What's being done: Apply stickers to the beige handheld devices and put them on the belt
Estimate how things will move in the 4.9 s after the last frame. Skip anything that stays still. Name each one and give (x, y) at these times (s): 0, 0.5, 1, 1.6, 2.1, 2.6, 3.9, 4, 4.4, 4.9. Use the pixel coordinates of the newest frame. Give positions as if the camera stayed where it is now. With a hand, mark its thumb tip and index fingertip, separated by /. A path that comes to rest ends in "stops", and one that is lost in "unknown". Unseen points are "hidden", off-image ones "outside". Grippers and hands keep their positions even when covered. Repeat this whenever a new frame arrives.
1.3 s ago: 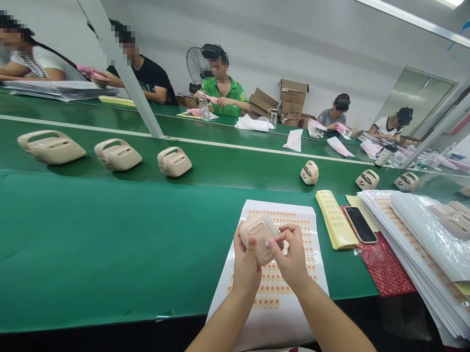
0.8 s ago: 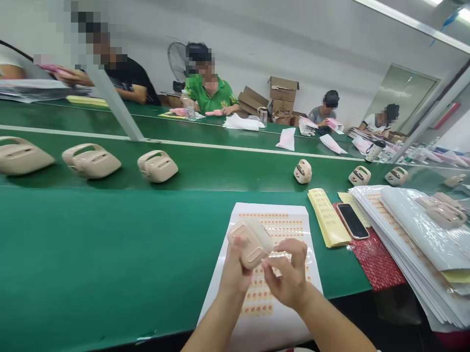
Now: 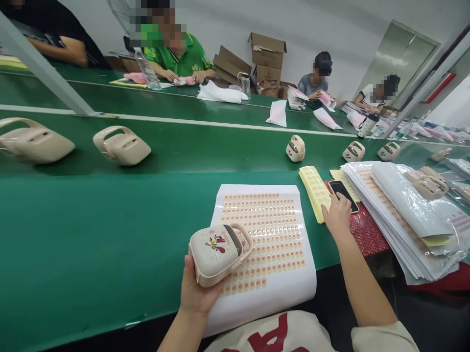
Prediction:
beige handheld device with handle: (219, 252) (215, 254) (222, 252) (230, 252) (228, 250) (230, 251) (235, 259) (239, 268) (242, 273) (240, 272)
left hand: (187, 252)/(201, 236) (176, 262)/(196, 240) (189, 260)/(216, 233) (204, 252)/(224, 235) (205, 251)/(222, 236) (210, 251)/(226, 236) (245, 285)/(219, 237) (248, 293)/(230, 243) (248, 297)/(236, 248) (247, 297)/(232, 247)
right hand: (322, 206)/(324, 198) (270, 283)/(259, 280) (251, 264)/(254, 265) (243, 252)/(249, 255) (241, 250)/(247, 253) (241, 242)/(252, 220) (268, 243)/(271, 248) (252, 251)/(259, 255) (248, 260)/(255, 262) (248, 265)/(238, 262)

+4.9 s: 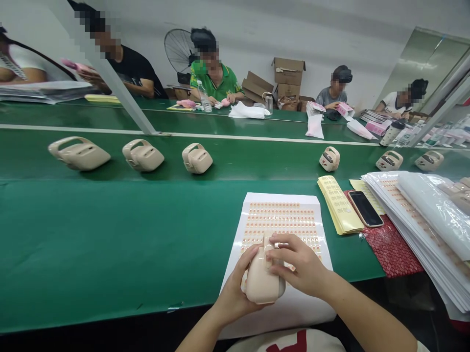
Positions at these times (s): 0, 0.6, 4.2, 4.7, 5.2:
beige handheld device with handle: (264, 274) (269, 280) (276, 153) stops
beige handheld device with handle: (198, 158) (198, 158) (198, 158) (198, 158) (213, 147)
right hand: (272, 267)/(263, 263) (269, 269)/(262, 237) (344, 205)/(343, 209) (279, 220)/(282, 223) (278, 226)/(278, 230)

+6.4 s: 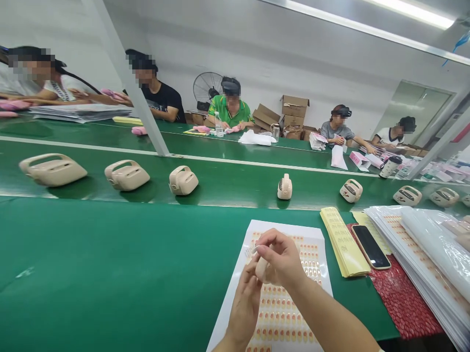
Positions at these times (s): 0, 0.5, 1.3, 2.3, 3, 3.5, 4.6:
beige handheld device with handle: (263, 264) (260, 292) (264, 278) (265, 274) (232, 285) (221, 298) (253, 305)
left hand: (254, 272)/(259, 263) (245, 269)/(262, 256) (252, 256)/(253, 255) (241, 258)/(258, 253) (202, 281)/(217, 257) (198, 291)/(220, 264) (230, 290)/(247, 270)
right hand: (257, 250)/(260, 249) (301, 239)/(297, 245) (268, 274)/(270, 277) (279, 281)/(277, 286) (345, 252)/(348, 243) outside/(267, 335) (266, 293)/(266, 303)

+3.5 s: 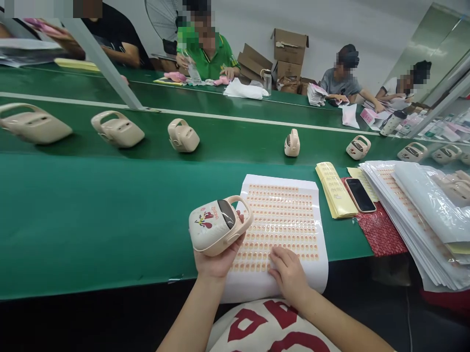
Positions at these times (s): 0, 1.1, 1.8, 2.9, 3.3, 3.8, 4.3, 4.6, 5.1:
beige handheld device with handle: (219, 225) (248, 229) (248, 231) (233, 253) (234, 252) (251, 261) (253, 258) stops
left hand: (200, 225)/(218, 207) (231, 227)/(245, 212) (234, 228)/(246, 213) (210, 270)/(210, 232) (218, 271)/(222, 228) (256, 287)/(247, 235) (258, 281)/(249, 235) (258, 282)/(246, 233) (260, 284)/(248, 235)
right hand: (272, 268)/(266, 257) (263, 226)/(262, 233) (264, 221)/(263, 207) (267, 267)/(257, 258) (270, 262)/(270, 266) (260, 245)/(264, 246) (262, 246)/(265, 251) (260, 252)/(258, 246) (264, 245)/(268, 248)

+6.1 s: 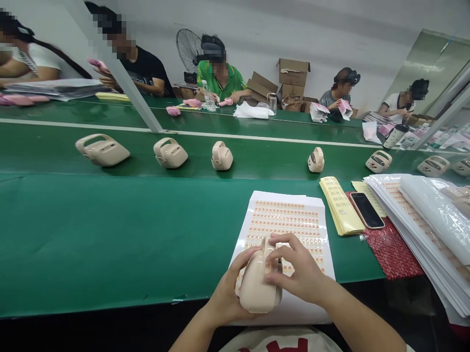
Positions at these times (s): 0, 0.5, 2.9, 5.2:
beige handheld device with handle: (260, 279) (250, 286) (259, 149) (259, 149)
left hand: (264, 311)/(252, 252) (268, 319)/(256, 259) (258, 304)/(277, 279) (230, 189)/(220, 181)
right hand: (266, 276)/(265, 266) (262, 266)/(262, 244) (298, 309)/(292, 267) unknown

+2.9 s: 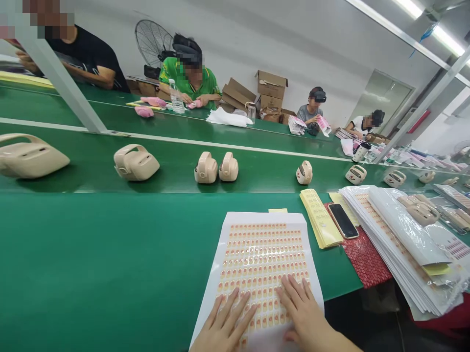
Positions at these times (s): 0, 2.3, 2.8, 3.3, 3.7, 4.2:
beige handheld device with handle: (206, 169) (194, 194) (270, 260) (260, 269) (253, 269) (247, 268)
left hand: (235, 344)/(258, 308) (202, 208)/(189, 197) (240, 307)/(227, 246) (235, 254)/(253, 250) (225, 257)/(238, 243) (225, 255)/(232, 241)

